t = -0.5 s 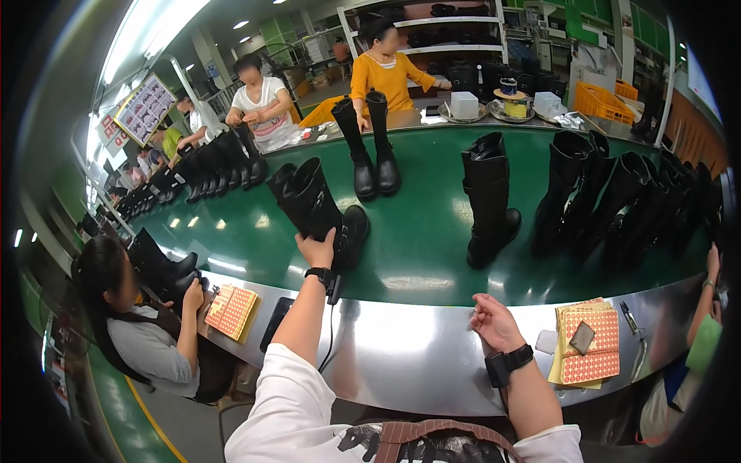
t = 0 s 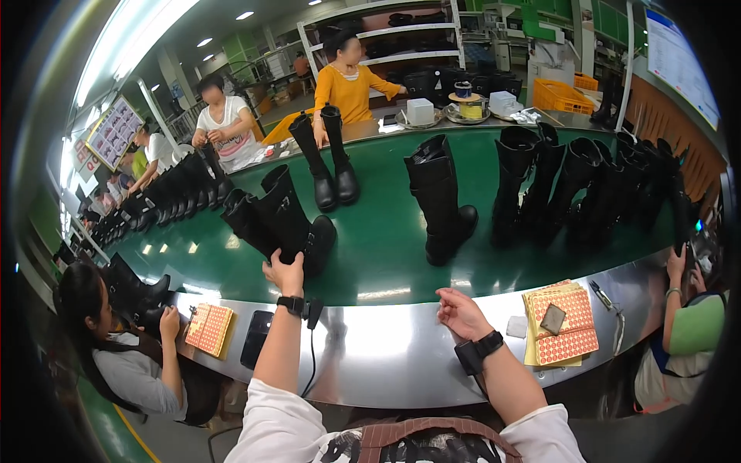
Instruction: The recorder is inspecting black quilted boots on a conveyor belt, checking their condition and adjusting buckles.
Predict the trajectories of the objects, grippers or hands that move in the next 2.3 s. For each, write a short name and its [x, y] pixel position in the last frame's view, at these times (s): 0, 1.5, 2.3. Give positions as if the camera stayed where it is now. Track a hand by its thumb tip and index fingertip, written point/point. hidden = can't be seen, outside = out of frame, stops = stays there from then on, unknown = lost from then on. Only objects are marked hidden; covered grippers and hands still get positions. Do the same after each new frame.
pair of black buckled boots: [281, 227] [263, 239] [263, 239]
tall black boot: [443, 191] [427, 209] [368, 278]
tall black boot: [438, 211] [473, 230] [424, 298]
left hand: [299, 254]/[280, 251] [357, 313]/[368, 312] [388, 308]/[366, 285]
right hand: [443, 292]/[440, 293] [439, 191]/[425, 158] [416, 330]/[397, 274]

